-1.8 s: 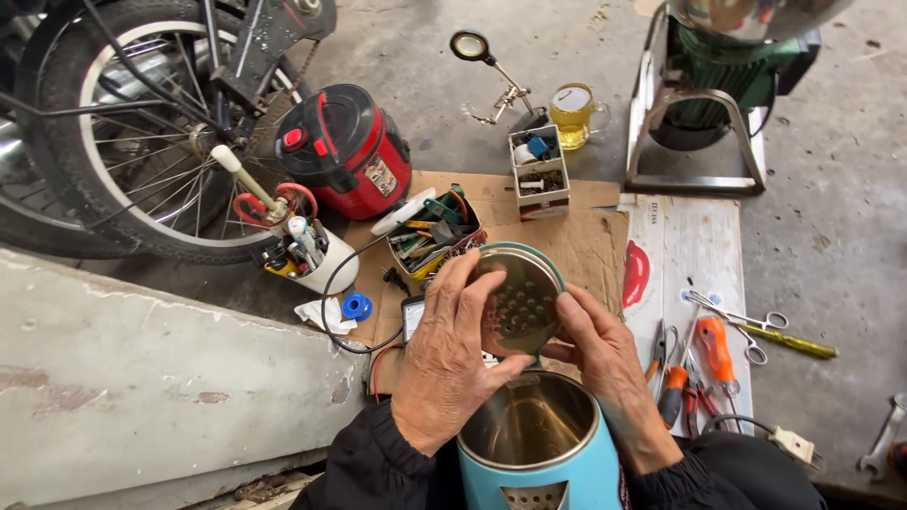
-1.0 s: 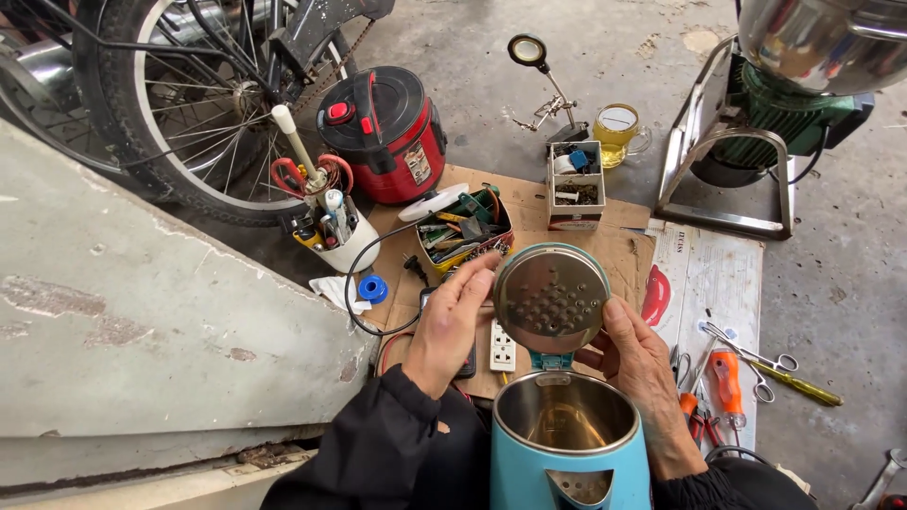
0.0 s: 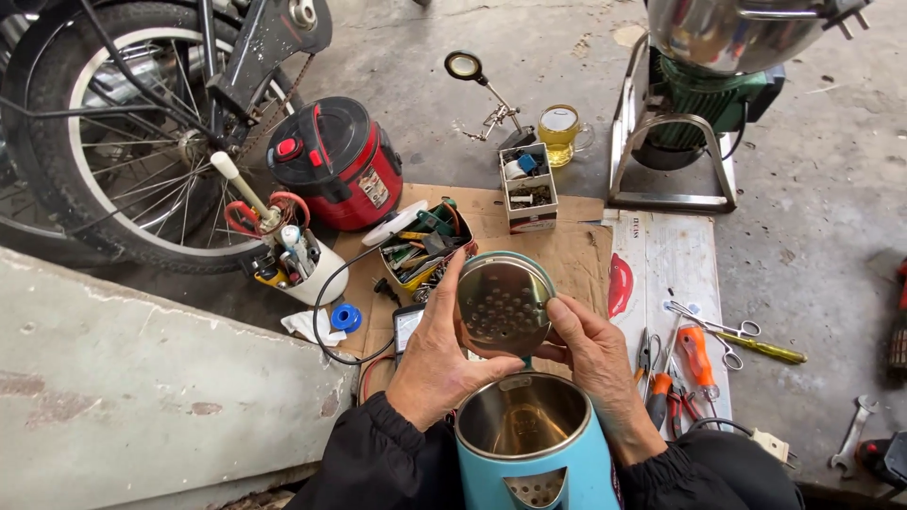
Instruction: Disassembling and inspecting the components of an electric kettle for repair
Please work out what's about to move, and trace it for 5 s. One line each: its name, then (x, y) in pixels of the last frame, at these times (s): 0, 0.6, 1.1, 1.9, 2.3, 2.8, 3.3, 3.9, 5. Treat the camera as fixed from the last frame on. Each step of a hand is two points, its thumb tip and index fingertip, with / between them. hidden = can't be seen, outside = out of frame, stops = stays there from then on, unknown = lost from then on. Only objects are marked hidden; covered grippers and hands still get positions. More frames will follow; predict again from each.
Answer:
blue electric kettle: (530, 442) (538, 444) (540, 445) (538, 448) (541, 444) (542, 450) (551, 456) (548, 470) (534, 463)
left hand: (517, 368)/(462, 251) (533, 366)/(480, 251) (536, 354)/(512, 254) (531, 356)/(517, 250) (491, 284)/(466, 249) (463, 280)/(486, 286) (459, 274)/(485, 291) (436, 270)/(472, 297) (434, 292)/(474, 300)
right hand: (555, 311)/(535, 294) (565, 280)/(533, 288) (566, 284)/(540, 289) (565, 278)/(540, 287) (568, 274)/(549, 280) (519, 343)/(534, 255) (521, 289)/(511, 241) (482, 352)/(504, 243) (492, 379)/(482, 258)

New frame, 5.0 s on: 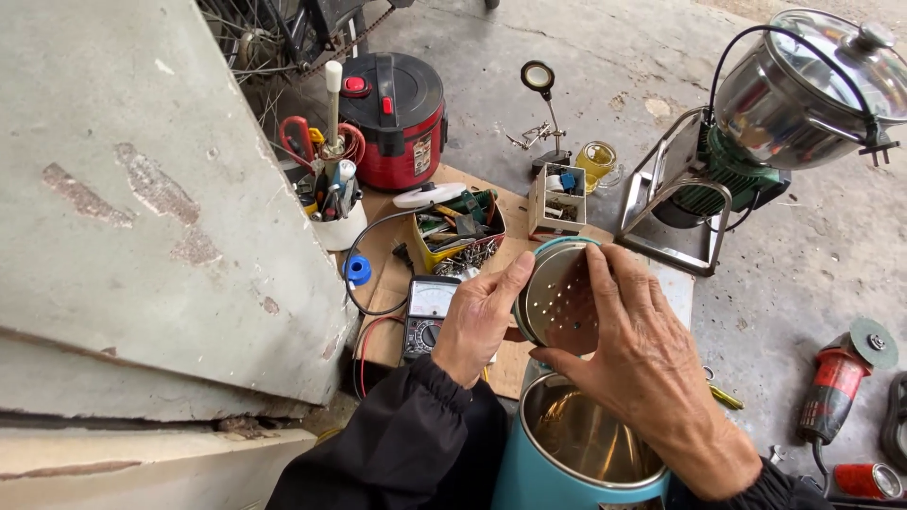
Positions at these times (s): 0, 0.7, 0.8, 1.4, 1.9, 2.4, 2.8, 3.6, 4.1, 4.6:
left hand: (526, 265)/(544, 286) (518, 268)/(543, 287) (518, 268)/(545, 285) (517, 268)/(542, 290) (518, 269)/(541, 294) (513, 272)/(538, 284) (500, 274)/(523, 302) (496, 270)/(521, 292) (506, 272)/(533, 289) (510, 270)/(532, 294)
right hand: (542, 364)/(591, 245) (531, 367)/(598, 244) (531, 365)/(598, 244) (534, 364)/(593, 245) (537, 363)/(595, 247) (555, 382)/(588, 256) (582, 367)/(636, 262) (578, 387)/(618, 281) (573, 374)/(607, 276) (577, 375)/(604, 274)

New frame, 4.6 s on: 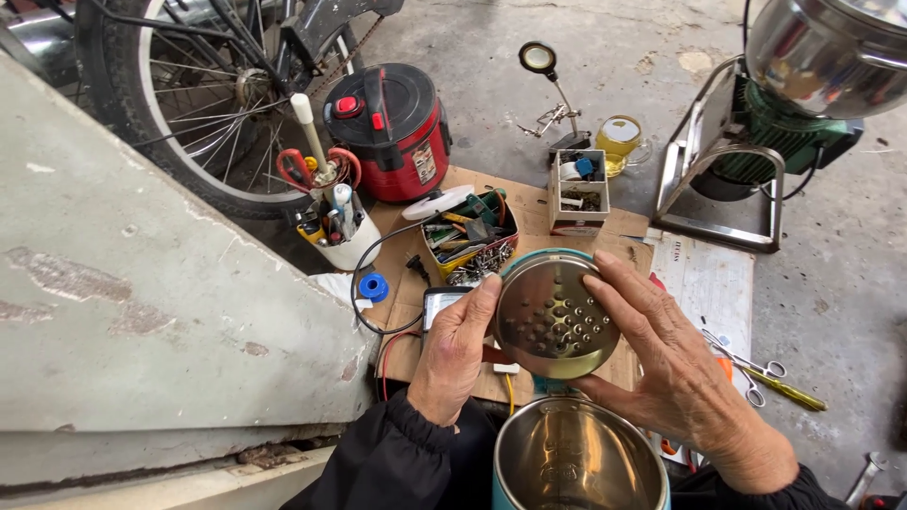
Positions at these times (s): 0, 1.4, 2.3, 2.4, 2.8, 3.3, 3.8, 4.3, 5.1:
perforated steel kettle lid plate: (557, 317) (558, 314) (557, 317) (558, 317) (558, 317) (560, 322) (558, 338) (558, 326) (556, 303)
left hand: (490, 287)/(521, 306) (493, 285)/(524, 295) (492, 286)/(520, 281) (493, 286)/(522, 295) (493, 287)/(522, 289) (493, 292)/(521, 316) (492, 308)/(518, 332) (492, 300)/(524, 308) (495, 282)/(510, 272)
right hand: (580, 388)/(588, 282) (559, 387)/(568, 303) (557, 392)/(569, 307) (558, 389)/(571, 307) (555, 388)/(570, 303) (560, 394)/(573, 316) (564, 407)/(577, 338) (563, 396)/(575, 320) (561, 377)/(569, 292)

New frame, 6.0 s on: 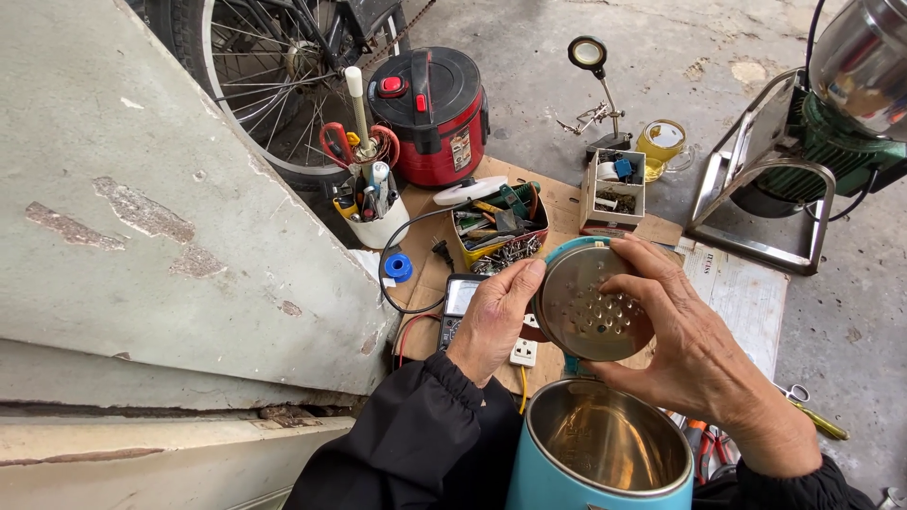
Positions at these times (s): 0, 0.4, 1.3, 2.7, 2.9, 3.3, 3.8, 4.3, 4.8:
blue electric kettle: (602, 448) (603, 448) (600, 451) (590, 460) (589, 463) (589, 461) (590, 459) (597, 443) (594, 430)
left hand: (538, 268)/(557, 282) (535, 267)/(557, 276) (533, 267)/(553, 265) (523, 279)/(544, 283) (524, 277)/(543, 282) (526, 270)/(542, 276) (530, 270)/(545, 278) (543, 273)/(564, 281) (541, 271)/(563, 277)
right hand: (598, 374)/(606, 283) (587, 367)/(604, 285) (581, 366)/(600, 279) (666, 305)/(631, 307) (663, 314)/(632, 310) (641, 341)/(620, 321) (641, 336)/(621, 325) (650, 343)/(626, 330) (658, 332)/(628, 314)

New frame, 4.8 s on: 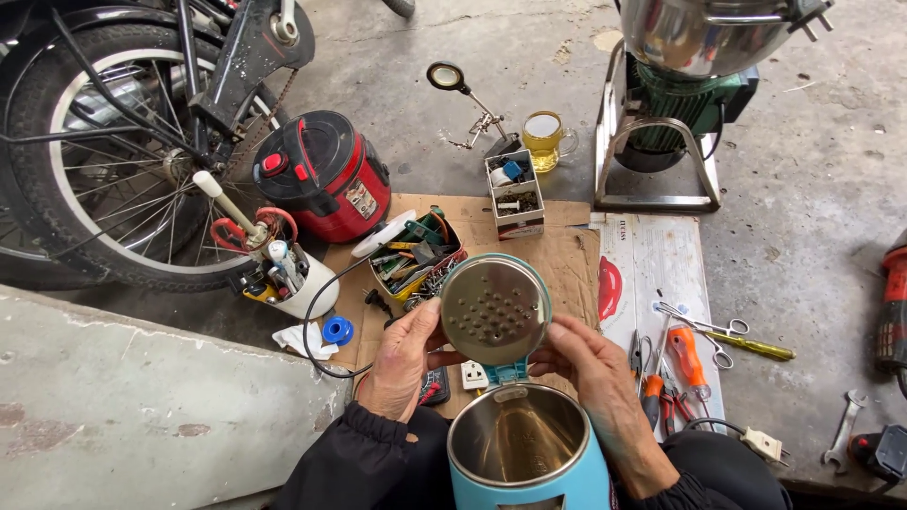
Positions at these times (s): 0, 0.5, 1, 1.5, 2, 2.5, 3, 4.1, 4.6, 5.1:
left hand: (433, 307)/(462, 304) (437, 306)/(463, 309) (439, 306)/(457, 286) (436, 304)/(454, 295) (436, 302)/(454, 288) stops
right hand: (556, 331)/(532, 319) (508, 388)/(490, 275) (509, 380)/(486, 281) (508, 386)/(490, 292) (506, 386)/(490, 301) (511, 383)/(492, 301) (510, 385)/(491, 305) (511, 385)/(492, 308) (512, 386)/(492, 315) (513, 386)/(495, 321)

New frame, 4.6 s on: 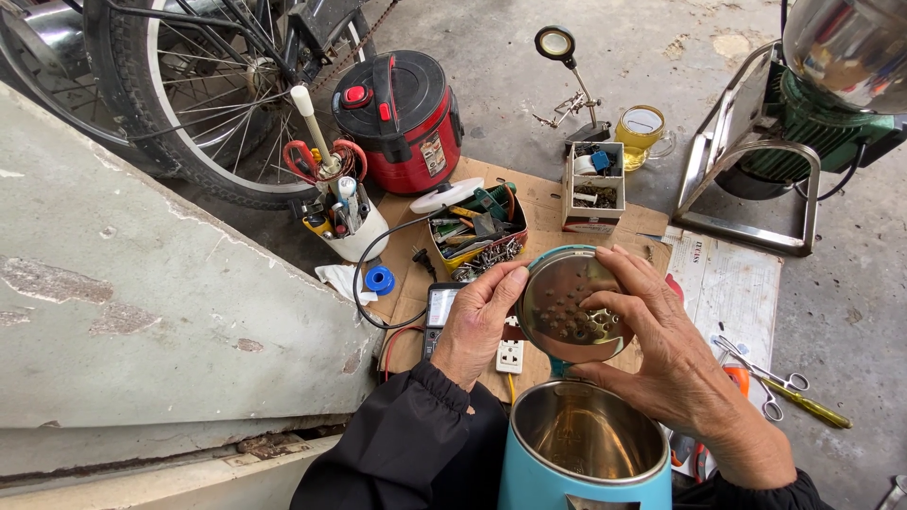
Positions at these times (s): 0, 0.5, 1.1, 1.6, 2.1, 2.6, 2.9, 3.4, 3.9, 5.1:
perforated steel kettle lid plate: (577, 306) (574, 307) (580, 325) (581, 322) (579, 320) (579, 318) (575, 313) stops
left hand: (519, 278)/(533, 266) (519, 278)/(533, 266) (522, 294)/(542, 285) (521, 291)/(541, 282) (521, 290)/(539, 280) (520, 289)/(538, 279) (520, 282)/(536, 275) stops
right hand: (579, 381)/(584, 306) (581, 382)/(585, 312) (584, 394)/(608, 276) (580, 389)/(611, 269) (578, 388)/(610, 264) (579, 387)/(605, 265) (578, 384)/(603, 255) stops

